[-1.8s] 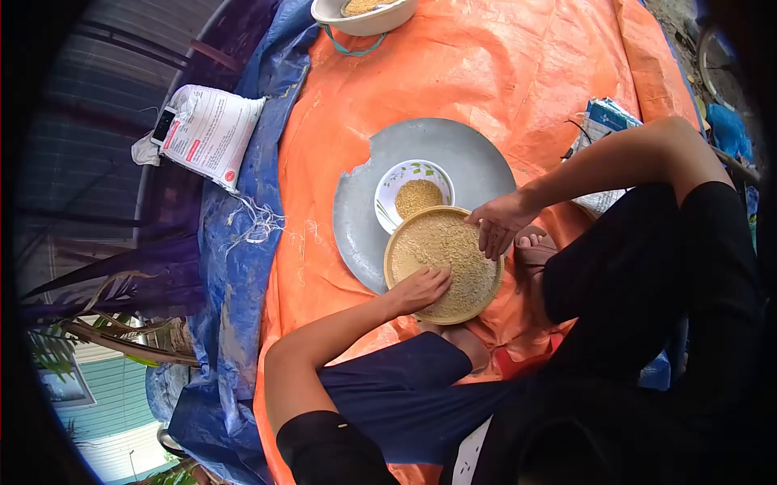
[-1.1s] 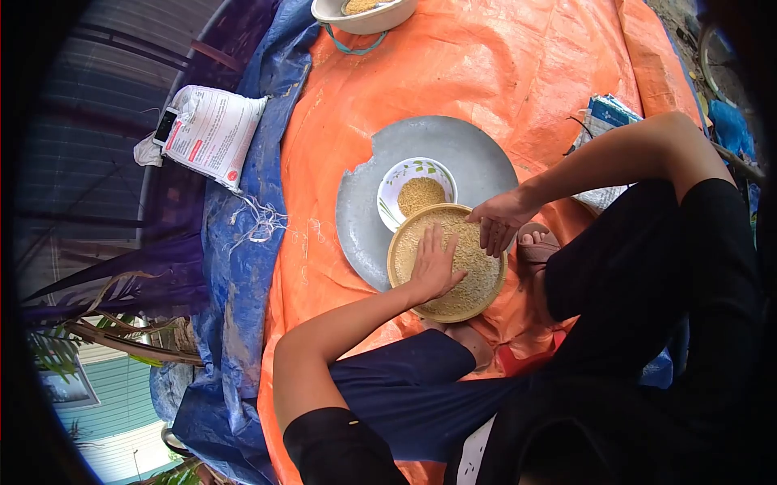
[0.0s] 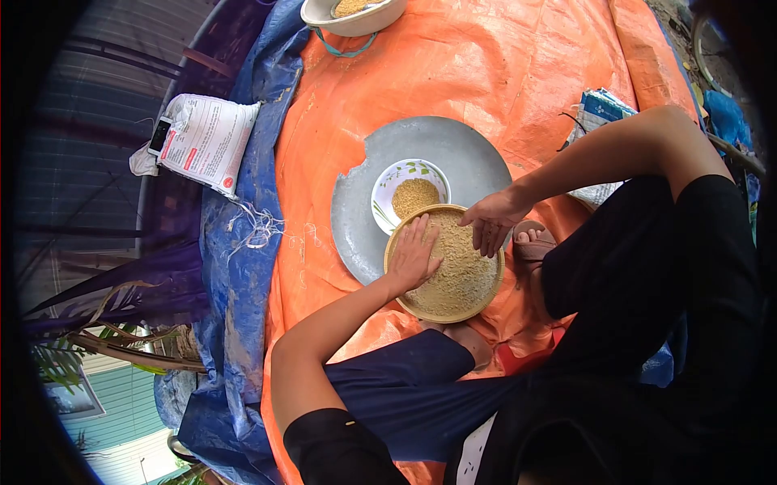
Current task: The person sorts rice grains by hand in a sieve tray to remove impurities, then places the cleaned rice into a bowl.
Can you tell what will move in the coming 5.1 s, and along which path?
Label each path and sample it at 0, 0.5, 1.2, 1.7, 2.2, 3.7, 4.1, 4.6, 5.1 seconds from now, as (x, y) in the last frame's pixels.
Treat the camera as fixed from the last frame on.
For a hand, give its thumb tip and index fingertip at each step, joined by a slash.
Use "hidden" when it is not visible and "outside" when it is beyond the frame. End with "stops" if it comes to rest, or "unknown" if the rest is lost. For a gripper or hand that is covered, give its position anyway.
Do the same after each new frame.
left hand: (441, 258)/(437, 226) (454, 296)/(474, 273) (458, 300)/(476, 289) (454, 285)/(473, 268) (465, 278)/(485, 263) (453, 267)/(464, 245) (454, 267)/(467, 248) (461, 291)/(482, 280) (466, 280)/(487, 268)

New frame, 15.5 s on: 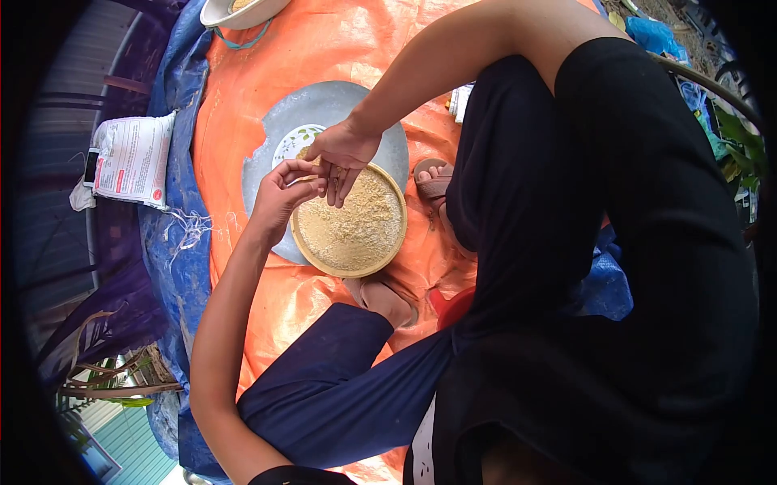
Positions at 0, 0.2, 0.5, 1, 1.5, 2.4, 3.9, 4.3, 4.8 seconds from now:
left hand: (316, 183)/(313, 168) (307, 196)/(304, 176) (302, 197)/(293, 181) (307, 189)/(296, 170) (313, 203)/(304, 176) (314, 217)/(304, 191) (293, 146)/(267, 143) (286, 139)/(265, 138) (308, 150)/(284, 143)
right hand: (302, 163)/(325, 196) (302, 159)/(328, 193) (310, 156)/(339, 191) (300, 164)/(337, 203) (292, 184)/(337, 213) (301, 172)/(341, 199) (290, 144)/(326, 191) (286, 141)/(320, 198) (300, 159)/(337, 202)

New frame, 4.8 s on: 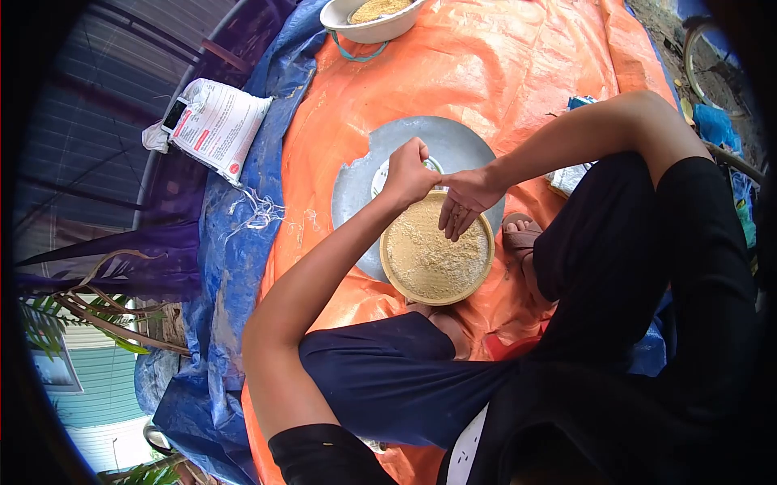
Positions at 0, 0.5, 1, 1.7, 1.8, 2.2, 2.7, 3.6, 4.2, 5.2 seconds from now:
left hand: (438, 174)/(420, 160) (437, 188)/(421, 168) (414, 205)/(404, 194) (438, 273)/(454, 253) (436, 259)/(450, 238) (439, 262)/(458, 237) (448, 264)/(471, 258) (439, 277)/(438, 273) (445, 259)/(440, 256) (435, 243)/(429, 240)
right hand: (427, 179)/(444, 228) (433, 192)/(450, 235) (440, 183)/(462, 220) (443, 202)/(463, 232) (443, 204)/(463, 233) (440, 206)/(458, 231) (429, 215)/(448, 238) (423, 211)/(444, 235) (439, 208)/(460, 228) (440, 202)/(459, 226)

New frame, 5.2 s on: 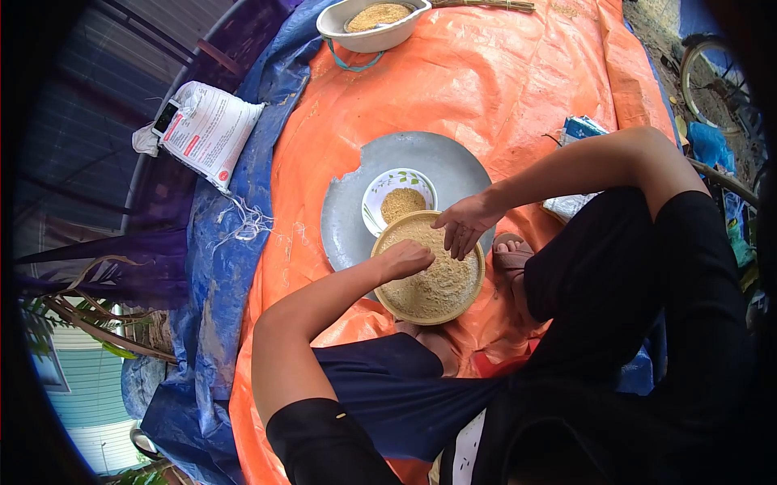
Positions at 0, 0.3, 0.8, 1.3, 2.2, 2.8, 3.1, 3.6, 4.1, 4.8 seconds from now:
left hand: (426, 264)/(419, 261) (426, 233)/(422, 229) (458, 218)/(462, 216) (413, 236)/(411, 234) (455, 232)/(454, 225) (444, 229)/(440, 221) (421, 259)/(415, 241) (431, 294)/(450, 277) (425, 289)/(424, 285) (427, 277)/(426, 273)
right hand: (433, 227)/(451, 249) (429, 214)/(448, 246) (433, 223)/(443, 254) (431, 212)/(444, 252) (423, 191)/(422, 237) (422, 187)/(431, 238) (429, 204)/(455, 243) (425, 220)/(457, 250) (422, 219)/(453, 250) (428, 221)/(459, 248)

